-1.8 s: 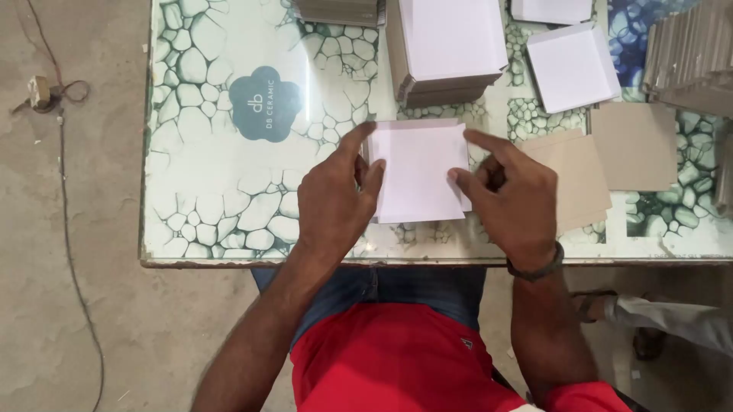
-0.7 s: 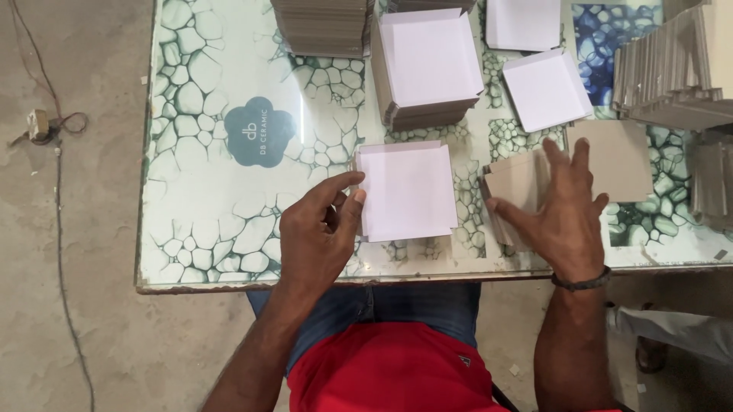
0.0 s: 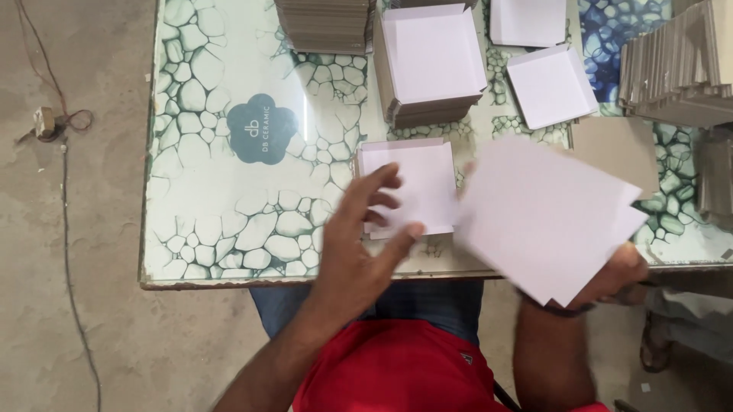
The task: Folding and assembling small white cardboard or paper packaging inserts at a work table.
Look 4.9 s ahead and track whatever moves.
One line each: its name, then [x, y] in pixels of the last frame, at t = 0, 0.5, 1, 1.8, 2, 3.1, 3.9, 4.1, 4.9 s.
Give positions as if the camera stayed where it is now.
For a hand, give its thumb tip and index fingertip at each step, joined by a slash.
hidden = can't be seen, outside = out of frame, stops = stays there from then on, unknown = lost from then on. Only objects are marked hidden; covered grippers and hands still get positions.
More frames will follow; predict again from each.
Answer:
white and tan cardboard insert: [547, 220] [437, 207] [427, 212] [439, 220] [447, 230] [412, 186] [404, 179] stops
white and tan cardboard insert: hidden [543, 190] [543, 190] [543, 190] [543, 190] [543, 190] [529, 188] [541, 183] [419, 222]
left hand: [417, 224]/[397, 167] [397, 206]/[392, 173] [389, 209]/[394, 192] [400, 228]/[384, 173] [387, 249]/[408, 211] [376, 176]/[354, 133] [357, 195]/[338, 158] [357, 198]/[338, 159] [354, 230]/[399, 194]
right hand: [563, 225]/[537, 160] [470, 213]/[474, 175] [469, 218]/[455, 212] [474, 222]/[486, 173] [514, 225]/[487, 174] [446, 171]/[460, 137] [485, 201]/[548, 136] [502, 194]/[577, 118] [506, 212]/[451, 175]

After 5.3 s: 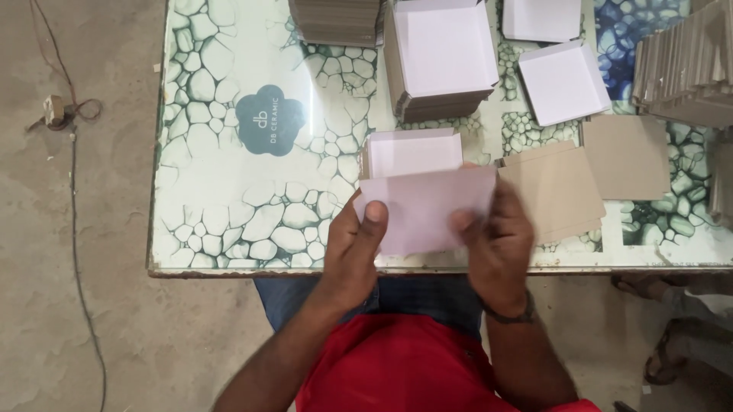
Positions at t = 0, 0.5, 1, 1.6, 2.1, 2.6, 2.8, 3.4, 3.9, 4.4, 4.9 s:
white and tan cardboard insert: [426, 211] [447, 213] [440, 212] [423, 178] [421, 165] stops
white and tan cardboard insert: [553, 192] [553, 192] [553, 192] [553, 192] [553, 192] [541, 182] [543, 183] [439, 224] [448, 221] [452, 244] [459, 243]
left hand: [373, 205]/[404, 185] [406, 208]/[422, 185] [398, 212]/[412, 195] [388, 181]/[362, 126] [396, 179]/[387, 156] [376, 187]/[374, 175] [376, 189]/[373, 177] [408, 215]/[407, 193] [420, 226]/[414, 208] [421, 238]/[435, 233] [391, 250]/[422, 205]
right hand: [468, 215]/[468, 179] [476, 212]/[470, 201] [473, 214]/[459, 193] [461, 183]/[482, 149] [460, 185]/[463, 168] [499, 196]/[565, 133] [503, 195]/[568, 132] [469, 237]/[457, 201] [473, 226]/[454, 211] [493, 230]/[512, 183] [534, 245]/[506, 196]

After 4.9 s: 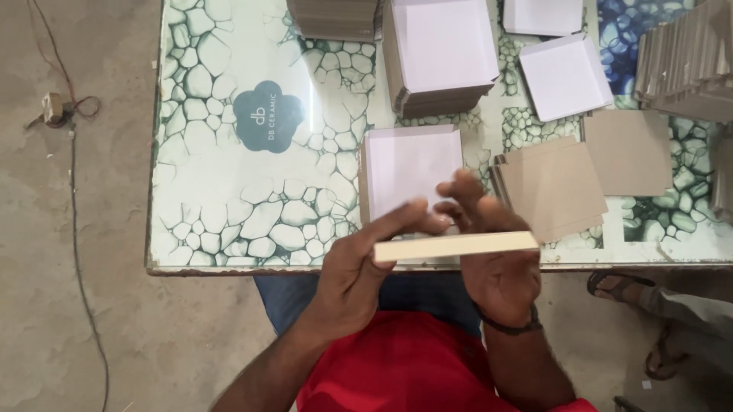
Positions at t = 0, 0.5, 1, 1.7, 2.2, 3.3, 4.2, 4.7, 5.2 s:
white and tan cardboard insert: [455, 247] [428, 194] [420, 169] [414, 173] [414, 173] [414, 173] [414, 173] [414, 173] hidden
white and tan cardboard insert: [553, 188] [553, 188] [553, 188] [553, 188] [544, 176] [437, 220] [455, 244] [419, 196] [416, 174]
left hand: [387, 253]/[419, 206] [384, 199]/[370, 151] [380, 163]/[361, 108] [406, 185]/[398, 150] [396, 199]/[388, 167] [403, 219]/[405, 208] [377, 266]/[420, 226] [376, 189]/[347, 139] [378, 169]/[363, 124]
right hand: [532, 247]/[504, 198] [475, 197]/[494, 162] [459, 176]/[473, 145] [537, 159]/[568, 132] [512, 199]/[579, 132] [460, 230]/[446, 194] [518, 254]/[480, 206] [461, 189]/[473, 163] [452, 180]/[464, 147]

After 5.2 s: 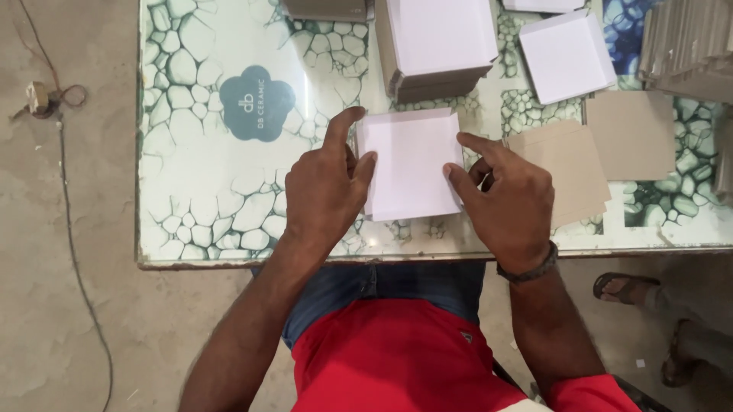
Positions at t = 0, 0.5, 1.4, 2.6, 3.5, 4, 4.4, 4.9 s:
white and tan cardboard insert: [566, 172] [566, 172] [566, 168] [440, 201] [440, 236] [409, 165] [410, 159] [404, 141]
white and tan cardboard insert: hidden hidden hidden [556, 168] [556, 168] [556, 168] [556, 168] [537, 168]
left hand: [372, 159]/[355, 112] [382, 178]/[372, 146] [376, 200]/[365, 165] [372, 216]/[401, 183] [390, 237]/[407, 217] [374, 160]/[346, 107] [388, 170]/[377, 142] [362, 187]/[359, 174]
right hand: [449, 168]/[461, 133] [516, 150]/[545, 125] [532, 188]/[596, 117] [512, 209]/[514, 192] [475, 235]/[468, 217] [452, 170]/[464, 136] [445, 173]/[449, 151] [496, 190]/[557, 122]

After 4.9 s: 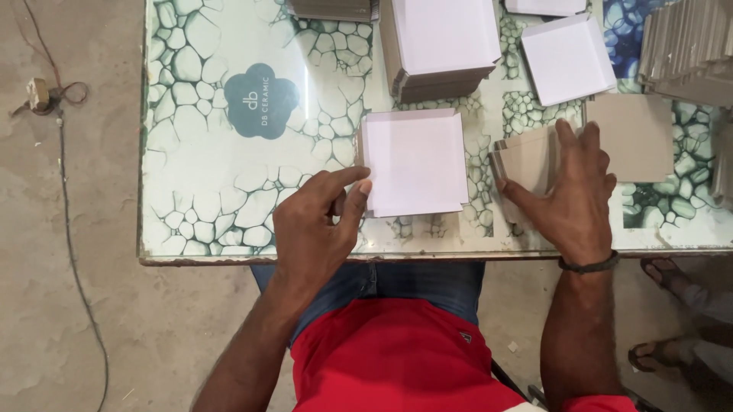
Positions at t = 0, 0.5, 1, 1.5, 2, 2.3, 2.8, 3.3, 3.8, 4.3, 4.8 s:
white and tan cardboard insert: [541, 169] [506, 227] [446, 194] [459, 203] [471, 215] [448, 229] [427, 167] [420, 150] stops
white and tan cardboard insert: hidden [563, 164] [563, 164] [563, 164] [563, 164] [563, 164] [563, 164] [563, 164] [543, 165] [589, 193] [446, 200]
left hand: [367, 185]/[364, 172] [438, 228]/[409, 158] [376, 197]/[425, 165] [390, 208]/[416, 173] [402, 223]/[418, 158] [407, 227]/[412, 201] [375, 155]/[354, 100] [402, 168]/[394, 134] [385, 189]/[373, 159] [400, 210]/[377, 160] [413, 217]/[394, 152]
right hand: [499, 191]/[561, 124] [524, 225]/[512, 158] [529, 201]/[491, 143] [518, 196]/[521, 180] [530, 222]/[525, 141] [469, 227]/[478, 175] [465, 167]/[489, 130] [440, 173]/[449, 144] [500, 184]/[569, 117] [511, 191]/[561, 121] [478, 198]/[497, 141]

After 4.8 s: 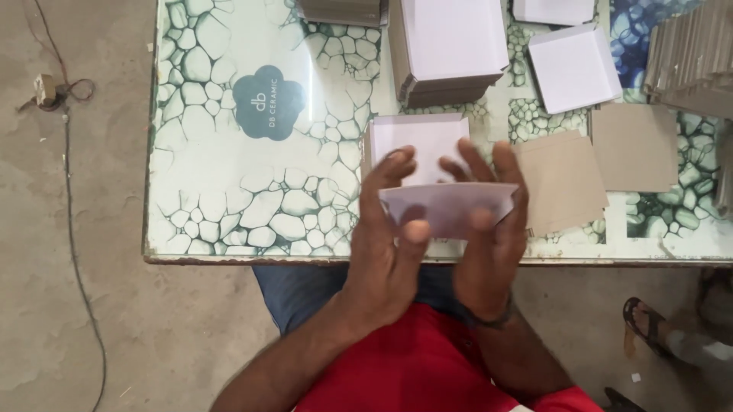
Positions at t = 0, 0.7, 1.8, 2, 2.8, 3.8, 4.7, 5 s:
white and tan cardboard insert: [447, 208] [445, 240] [429, 222] [429, 195] [421, 150] stops
white and tan cardboard insert: [558, 182] [558, 182] [558, 182] [558, 182] [558, 182] [434, 216] [446, 220] [445, 214]
left hand: [415, 223]/[397, 157] [398, 245]/[415, 185] [389, 217]/[382, 165] [381, 189]/[360, 124] [379, 171]/[373, 145] [393, 214]/[403, 194] [409, 221]/[421, 176] [397, 206]/[392, 162]
right hand: [480, 203]/[499, 146] [508, 209]/[518, 198] [461, 218]/[481, 173] [481, 186]/[494, 154] [534, 141]/[547, 121] [492, 236]/[476, 176] [497, 202]/[502, 187] [470, 216]/[479, 169]

